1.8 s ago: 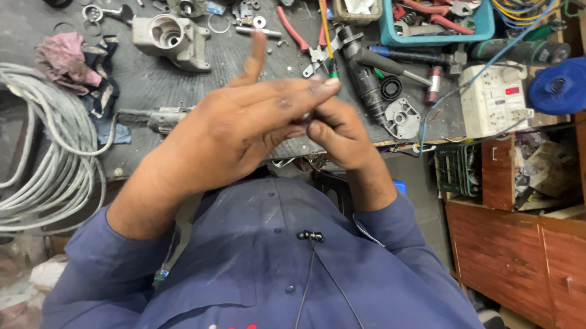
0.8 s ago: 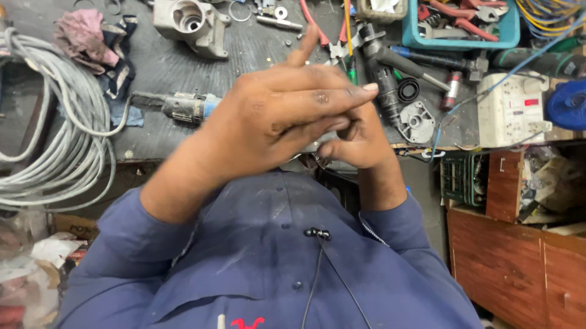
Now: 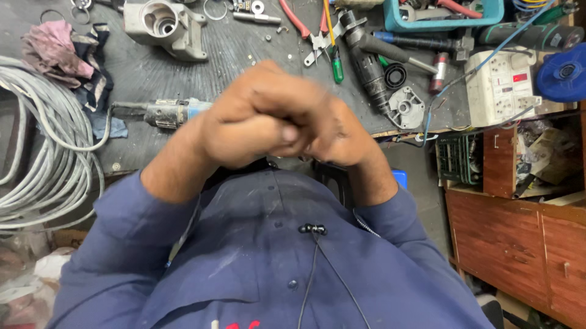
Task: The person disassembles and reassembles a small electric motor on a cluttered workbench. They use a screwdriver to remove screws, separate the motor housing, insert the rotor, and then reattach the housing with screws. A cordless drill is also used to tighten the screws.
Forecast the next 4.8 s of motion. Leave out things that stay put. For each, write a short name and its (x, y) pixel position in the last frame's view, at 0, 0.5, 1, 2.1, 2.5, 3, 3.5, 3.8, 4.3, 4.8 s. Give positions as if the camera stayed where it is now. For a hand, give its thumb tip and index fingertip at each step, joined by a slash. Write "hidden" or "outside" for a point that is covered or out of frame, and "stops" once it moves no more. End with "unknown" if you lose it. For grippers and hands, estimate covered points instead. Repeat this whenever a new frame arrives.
long screwdriver with black-wrapped red handle: hidden (289, 118) (308, 118) hidden hidden (290, 119) (368, 139) (347, 120) (329, 119) (330, 122)
blue angle grinder motor body: (188, 113) (188, 113) (188, 113) (217, 116) (212, 120) (204, 118) (196, 111) stops
left hand: (307, 131)/(331, 136) (302, 131)/(317, 127) (327, 125)/(322, 116) (230, 145)/(250, 96) (231, 149)/(244, 111) (234, 144)/(248, 107) (260, 141)/(261, 100) (262, 130)/(259, 104) (257, 131)/(257, 105) (258, 142)/(257, 105)
right hand: (296, 144)/(287, 97) (292, 145)/(288, 105) (287, 129)/(307, 101) (243, 165)/(257, 161) (304, 153)/(279, 149) (343, 136)/(316, 141) (448, 129)/(437, 142) (408, 107)/(403, 119) (388, 103)/(384, 114) (388, 105)/(378, 108)

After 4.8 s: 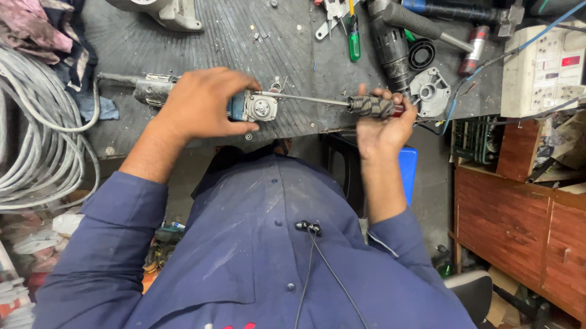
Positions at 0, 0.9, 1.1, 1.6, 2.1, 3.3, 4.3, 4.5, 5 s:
long screwdriver with black-wrapped red handle: (341, 103) (326, 134) (328, 124) (326, 124) (332, 120) (332, 117) (331, 118) (332, 119) (334, 125)
silver grinder gear head: (262, 108) (253, 120) (253, 118) (252, 115) (252, 113) (253, 108) (253, 110) (255, 112) (257, 114)
left hand: (260, 126)/(260, 85) (246, 134)/(244, 98) (246, 135)/(243, 100) (248, 131)/(250, 89) (252, 130)/(250, 91) (248, 124)/(247, 87) (255, 126)/(254, 86) (254, 130)/(253, 86) (256, 132)/(255, 94)
right hand: (409, 87)/(397, 92) (344, 134)/(341, 143) (342, 141)/(347, 118) (344, 144)/(345, 136) (349, 141)/(350, 110) (347, 128)/(342, 114) (348, 138)/(339, 117) (354, 138)/(343, 125) (354, 125)/(347, 115)

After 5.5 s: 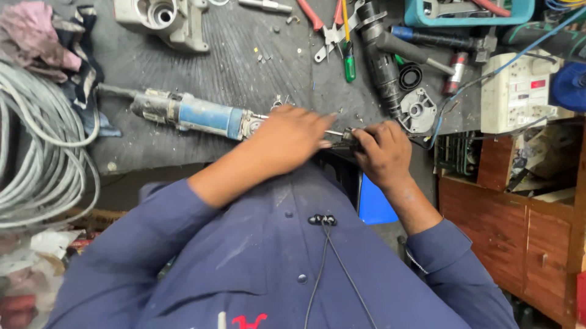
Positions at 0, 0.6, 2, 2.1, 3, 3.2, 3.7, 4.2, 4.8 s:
long screwdriver with black-wrapped red handle: (335, 133) (340, 132) (320, 133) (319, 132) (338, 99) (336, 90) (346, 98) stops
left hand: (332, 147)/(336, 113) (330, 132)/(332, 128) (298, 124)/(295, 110) (279, 117)/(280, 102) (248, 118)/(251, 115) (247, 114)/(256, 107) (241, 90)/(242, 71) (240, 85)/(246, 68) (243, 87)/(246, 79)
right hand: (359, 147)/(353, 130) (367, 146)/(374, 126) (324, 141)/(325, 136) (323, 138)/(325, 137) (341, 110)/(345, 105) (338, 100)/(343, 90) (251, 121)/(251, 118) (250, 119)/(259, 112) (248, 119)/(255, 113)

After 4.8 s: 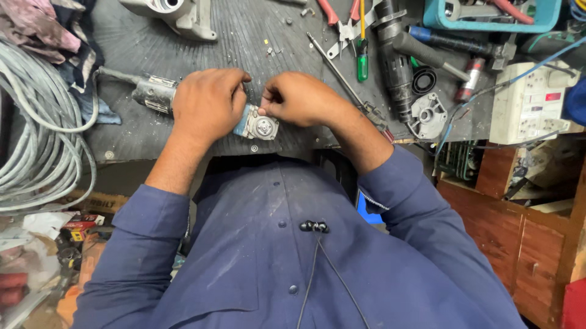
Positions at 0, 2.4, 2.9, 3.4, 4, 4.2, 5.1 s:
silver grinder gear head: (262, 126) (262, 114) (262, 119) (263, 125) stops
teal cordless drill: (555, 48) hidden hidden (567, 156) (348, 141) (343, 142) (341, 144)
left hand: (250, 80)/(254, 72) (237, 130)/(253, 88) (239, 135)/(250, 93) (246, 141)/(253, 98) (273, 131)/(266, 102) (260, 122)/(257, 106) (257, 121)/(264, 90)

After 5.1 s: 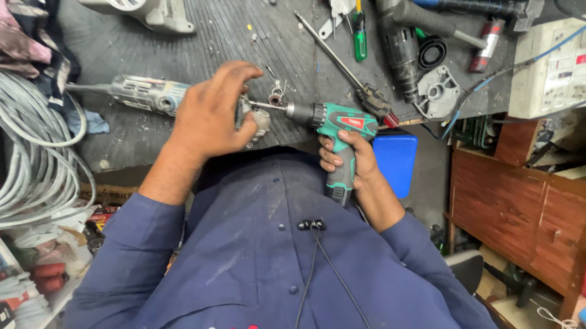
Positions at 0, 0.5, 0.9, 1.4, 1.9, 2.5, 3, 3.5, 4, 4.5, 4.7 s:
blue angle grinder motor body: (174, 99) (171, 100) (172, 97) (172, 81) (178, 107) (178, 113) stops
silver grinder gear head: (257, 122) (250, 123) (253, 122) (251, 87) (257, 95) (259, 108) (258, 110) (253, 110) stops
teal cordless drill: (343, 129) (353, 132) (388, 141) (383, 138) (356, 134) (349, 136) (344, 136) (363, 138) (395, 134) (385, 128) (388, 132)
left hand: (249, 114)/(253, 81) (253, 109)/(250, 101) (266, 110)/(254, 75) (238, 117)/(246, 62) (252, 116)/(238, 92) (251, 124)/(245, 117) (252, 132)/(240, 113) (245, 128)/(243, 124) (249, 133)/(246, 130) (264, 46)/(254, 35) (238, 91)/(230, 66)
right hand: (339, 126)/(323, 133) (352, 124)/(328, 122) (384, 136)/(359, 121) (380, 130)/(354, 117) (355, 133)/(329, 124) (351, 133)/(327, 126) (344, 132)/(332, 141) (362, 134)/(336, 127) (390, 126)/(364, 113) (380, 126)/(356, 113) (384, 132)/(359, 117)

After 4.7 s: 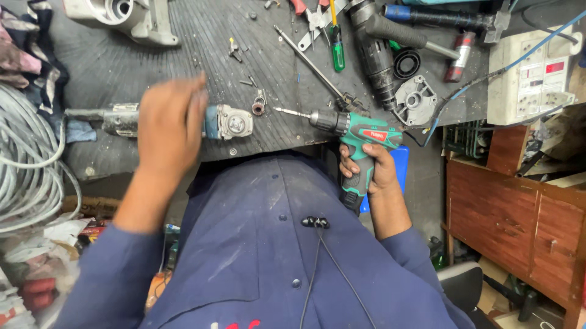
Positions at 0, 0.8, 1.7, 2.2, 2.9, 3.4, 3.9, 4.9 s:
blue angle grinder motor body: (161, 122) (162, 109) (158, 107) (158, 106) (166, 114) (168, 115) (166, 124) (171, 122)
silver grinder gear head: (235, 122) (240, 98) (241, 100) (246, 100) (249, 103) (253, 103) (255, 115) (307, 71)
teal cordless drill: (364, 137) (329, 130) (327, 135) (472, 104) (461, 39) (436, 64) stops
left hand: (221, 100)/(213, 76) (239, 124)/(227, 80) (235, 129)/(232, 118) (245, 86)/(240, 77) (200, 134)/(204, 94) (204, 136)/(208, 96) (203, 145)/(204, 105) (220, 140)/(211, 97)
right hand: (366, 140)/(343, 126) (333, 131)/(311, 131) (330, 133)/(310, 136) (443, 125)/(455, 81) (476, 69)/(482, 25) (245, 135)/(266, 79) (244, 138)/(257, 85) (332, 45)/(354, 33)

